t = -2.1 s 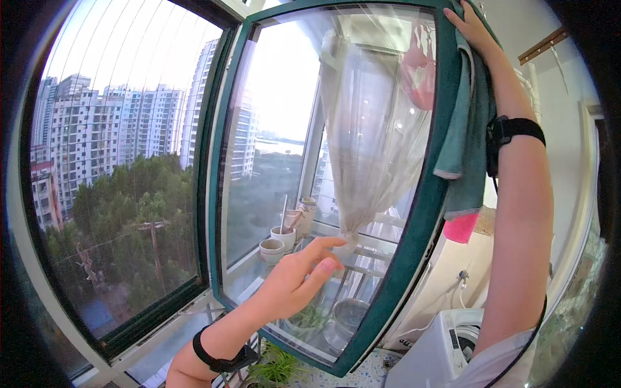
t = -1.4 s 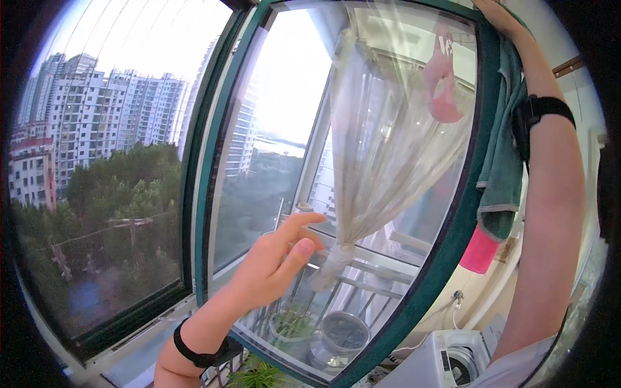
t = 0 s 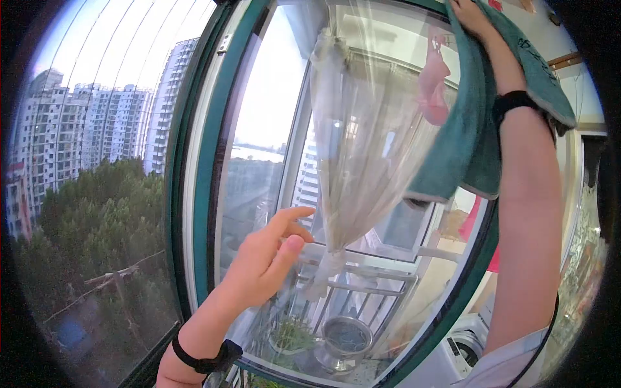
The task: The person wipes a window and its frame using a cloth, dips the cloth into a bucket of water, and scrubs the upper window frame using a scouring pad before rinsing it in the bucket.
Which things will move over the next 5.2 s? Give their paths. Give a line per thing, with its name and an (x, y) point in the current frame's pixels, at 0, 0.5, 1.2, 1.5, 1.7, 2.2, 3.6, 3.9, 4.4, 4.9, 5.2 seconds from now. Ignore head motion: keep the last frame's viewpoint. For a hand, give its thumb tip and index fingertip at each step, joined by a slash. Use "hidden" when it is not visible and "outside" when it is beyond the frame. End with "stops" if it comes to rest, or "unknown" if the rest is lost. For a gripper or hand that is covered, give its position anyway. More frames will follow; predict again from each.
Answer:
green cloth: (468, 116) (425, 95) (266, 59) (266, 75) (260, 66) (371, 80) (332, 5) (339, 11) (349, 64) (414, 98) (483, 129)
left hand: (301, 235)/(308, 210) (235, 206)/(250, 173) (164, 152)/(204, 130) (193, 163)/(224, 145) (218, 166)/(245, 150) (286, 195)/(301, 163) (145, 190)/(192, 169) (192, 191)/(226, 173) (224, 207)/(245, 181) (355, 299)/(357, 241) (369, 314)/(367, 263)
right hand: outside outside outside outside outside outside outside outside outside (424, 4)/(422, 4) (480, 35)/(474, 26)

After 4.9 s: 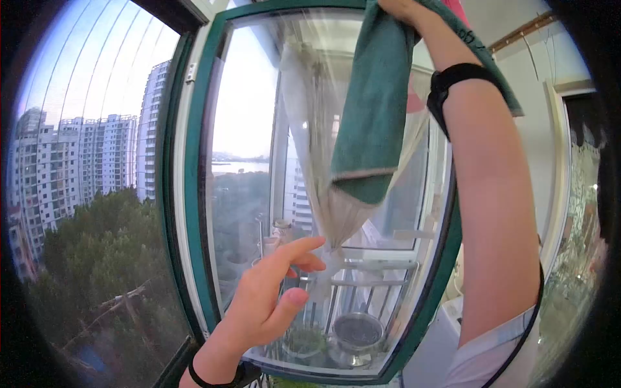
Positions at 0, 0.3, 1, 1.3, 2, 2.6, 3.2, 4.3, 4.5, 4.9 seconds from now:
green cloth: (376, 92) (451, 110) (433, 137) (449, 143) (456, 207) (429, 289) (400, 334) (379, 366) (376, 367) (367, 371)
left hand: (313, 285)/(313, 236) (331, 299)/(329, 254) (366, 304)/(358, 266) (365, 305)/(361, 266) (387, 315)/(382, 278) (393, 324)/(387, 297) (369, 338)/(367, 324) (343, 366)/(338, 361) (340, 367)/(335, 361) (332, 370)/(329, 363)
right hand: outside (433, 17)/(427, 9) (448, 41)/(446, 30) (452, 51)/(446, 41) (467, 119)/(458, 112) (439, 259)/(440, 244) (405, 322)/(409, 315) (383, 360)/(386, 355) (382, 360)/(386, 356) (382, 361)/(387, 361)

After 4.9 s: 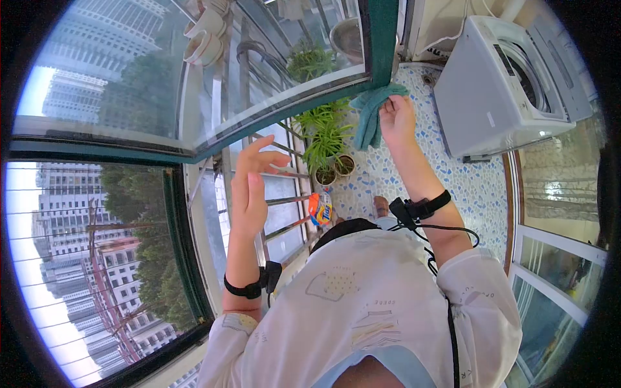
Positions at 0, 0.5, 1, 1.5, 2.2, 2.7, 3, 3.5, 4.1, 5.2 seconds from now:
green cloth: (370, 110) (364, 111) (323, 129) (273, 151) (229, 181) (215, 186) (220, 193) (232, 203) (248, 226) (217, 179)
left hand: (250, 170)/(268, 135) (255, 176)/(269, 142) (227, 205)/(235, 172) (203, 231)/(210, 215) (203, 266)/(204, 255) (214, 267)/(213, 257) (241, 235)/(235, 227) (273, 217)/(268, 202) (234, 237)/(222, 229) (193, 169)/(201, 164)
right hand: (389, 92)/(397, 92) (385, 91)/(385, 87) (338, 105)/(341, 104) (275, 128)/(275, 124) (209, 159)/(206, 154) (197, 161)/(196, 163) (214, 158)/(208, 167) (186, 181)/(171, 202) (258, 209)/(214, 176) (215, 174)/(205, 170)

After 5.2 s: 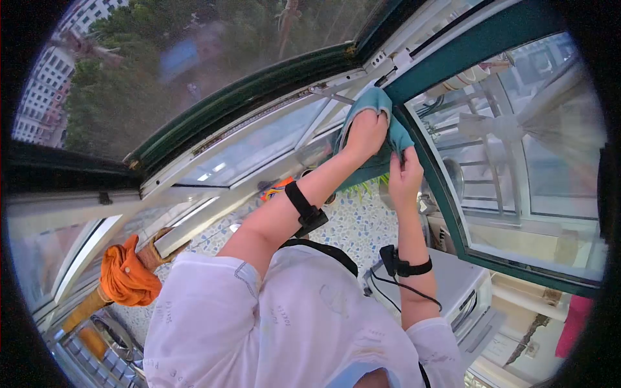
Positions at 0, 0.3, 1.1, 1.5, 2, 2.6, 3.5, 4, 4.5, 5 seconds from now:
green cloth: (380, 145) (386, 133) (405, 125) (476, 88) hidden hidden hidden hidden hidden hidden
left hand: (385, 108)/(380, 109) (386, 118)/(378, 123) (400, 86)/(399, 76) (472, 32)/(471, 29) unknown
right hand: (394, 150)/(397, 136) (395, 150)/(399, 134) (418, 138)/(422, 119) (483, 117)/(506, 93) unknown

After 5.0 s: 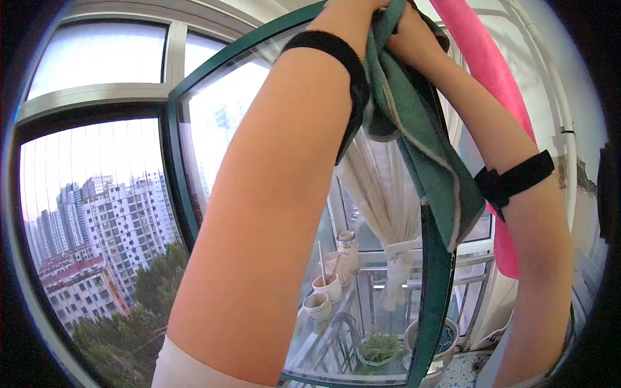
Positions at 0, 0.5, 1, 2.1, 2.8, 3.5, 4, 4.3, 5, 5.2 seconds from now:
green cloth: (412, 121) (346, 135) (229, 177) (176, 300) (231, 239) (262, 236) (288, 154) (286, 120) (303, 95) (278, 83)
left hand: outside (257, 30)/(250, 31) (173, 87)/(174, 87) (133, 164)/(162, 146) (246, 129)/(223, 90) (198, 115)/(198, 105) (249, 124)/(237, 119) (240, 89)/(237, 94) (269, 80)/(254, 60) (239, 68)/(226, 55)
right hand: (371, 27)/outside (310, 45)/outside (181, 129)/(165, 110) outside (243, 383)/(247, 359) (365, 261)/(403, 226) (333, 71)/(338, 53) (325, 17)/outside (382, 18)/outside (363, 16)/(342, 0)

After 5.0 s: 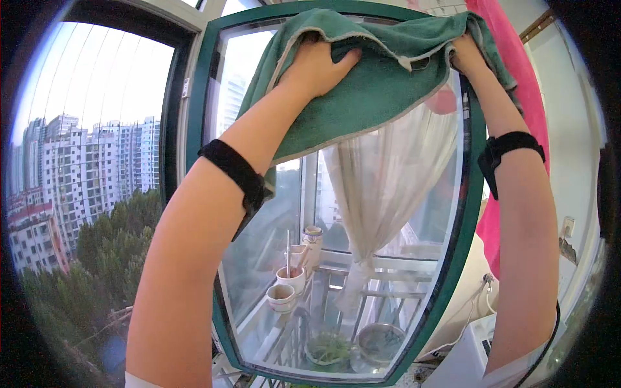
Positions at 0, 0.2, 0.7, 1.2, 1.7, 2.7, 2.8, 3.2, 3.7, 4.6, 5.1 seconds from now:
green cloth: (364, 82) (342, 60) (276, 47) (353, 52) (372, 106) (342, 383) (340, 387) outside (362, 337) (338, 387) (333, 381)
left hand: (360, 54)/(343, 28) (329, 27)/(307, 9) (218, 50)/(206, 39) (322, 24)/(301, 25) (336, 64)/(305, 63) (324, 379)/(325, 364) (321, 387)/(325, 374) outside/(325, 380) (339, 341)/(331, 312) (322, 385)/(325, 371) (311, 376)/(309, 359)
right hand: (452, 50)/(440, 22) (439, 41)/(427, 20) (304, 36)/(318, 9) (443, 58)/(445, 46) (451, 112)/(454, 88) (368, 377)/(379, 366) (366, 384)/(380, 373) (355, 387)/(366, 375) (388, 311)/(391, 303) (356, 382)/(359, 373) (348, 368)/(350, 359)

